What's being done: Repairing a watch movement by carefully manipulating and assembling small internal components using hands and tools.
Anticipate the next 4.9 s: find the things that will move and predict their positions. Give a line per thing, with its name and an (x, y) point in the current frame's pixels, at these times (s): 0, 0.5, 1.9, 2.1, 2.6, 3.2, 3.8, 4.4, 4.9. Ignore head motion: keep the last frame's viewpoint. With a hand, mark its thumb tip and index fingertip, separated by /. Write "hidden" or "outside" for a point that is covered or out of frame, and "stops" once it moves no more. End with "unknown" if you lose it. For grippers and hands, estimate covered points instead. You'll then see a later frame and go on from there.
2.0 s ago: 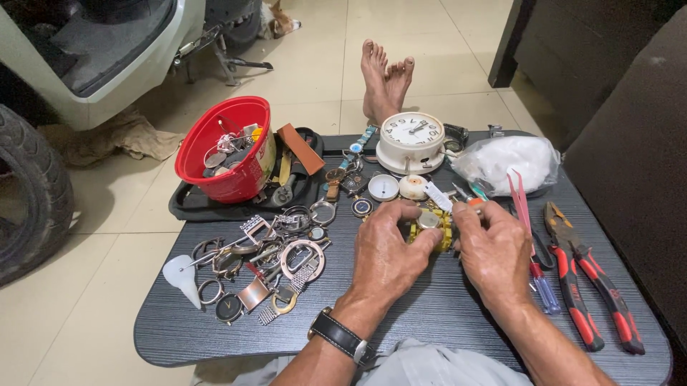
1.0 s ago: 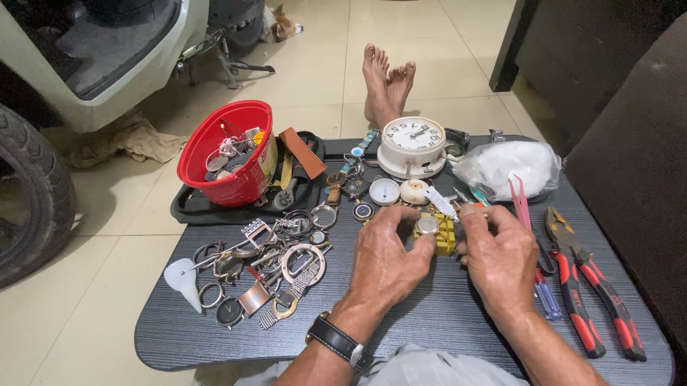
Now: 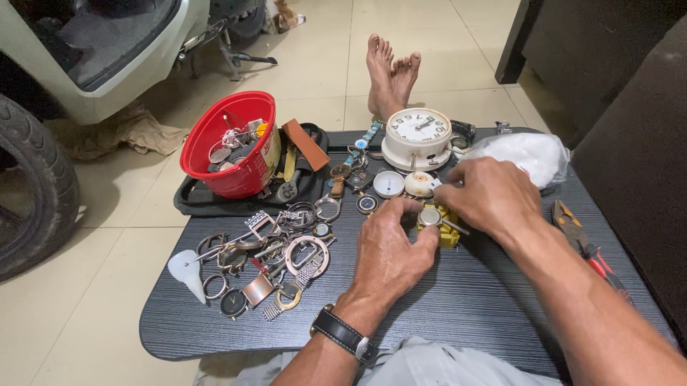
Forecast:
thin metal watch tool: (455, 226) (455, 226) (477, 205) stops
right hand: (445, 190)/(453, 185) (450, 184)/(456, 180) (469, 209)/(459, 201) (458, 208)/(456, 205) (452, 209)/(453, 214) stops

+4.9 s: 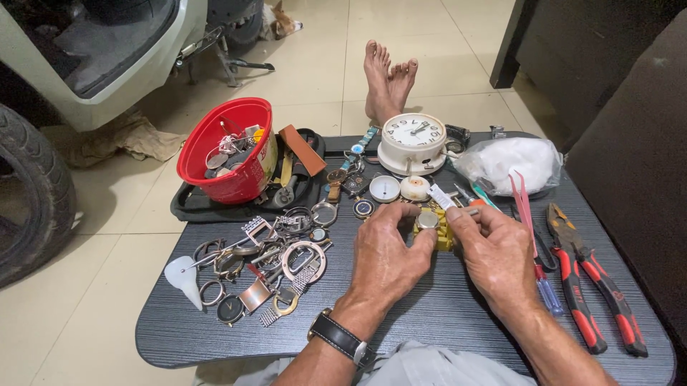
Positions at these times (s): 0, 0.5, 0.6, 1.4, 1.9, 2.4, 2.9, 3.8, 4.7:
thin metal watch tool: (470, 212) (469, 212) (469, 212) (466, 230) (473, 229) (471, 230) (472, 227) (475, 227) (479, 224)
left hand: (428, 234)/(420, 217) (428, 234)/(419, 217) (429, 233)/(419, 216) (428, 233)/(416, 215) (432, 235)/(420, 220) (431, 235)/(418, 220) (431, 234)/(417, 219) (431, 230)/(435, 207) (418, 230)/(435, 201)
right hand: (451, 213)/(450, 222) (448, 212)/(447, 226) (449, 211)/(449, 227) (446, 231)/(452, 239) (454, 229)/(451, 236) (451, 232)/(451, 238) (453, 227)/(453, 236) (457, 232)/(452, 231) (459, 220)/(458, 228)

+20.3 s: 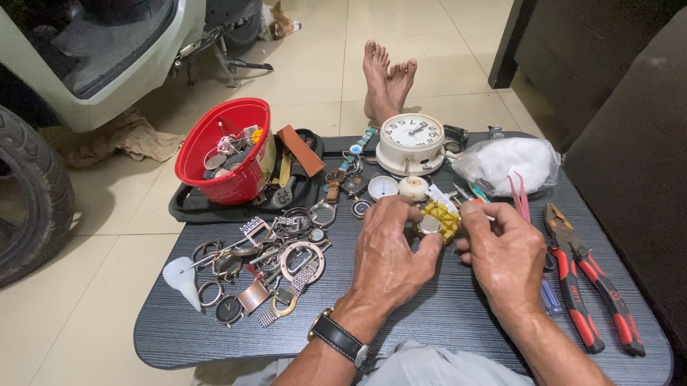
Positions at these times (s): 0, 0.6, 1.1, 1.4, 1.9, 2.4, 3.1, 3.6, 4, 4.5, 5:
left hand: (432, 238)/(421, 221) (434, 236)/(420, 216) (429, 237)/(431, 208) stops
right hand: (468, 209)/(464, 213) (464, 209)/(463, 218) (468, 210)/(462, 220) (465, 215)/(461, 226) (459, 221)/(461, 232) (455, 220)/(461, 234) (457, 221)/(460, 235) (455, 225)/(459, 241) (463, 218)/(462, 236) (451, 225)/(459, 241) (453, 224)/(459, 240)

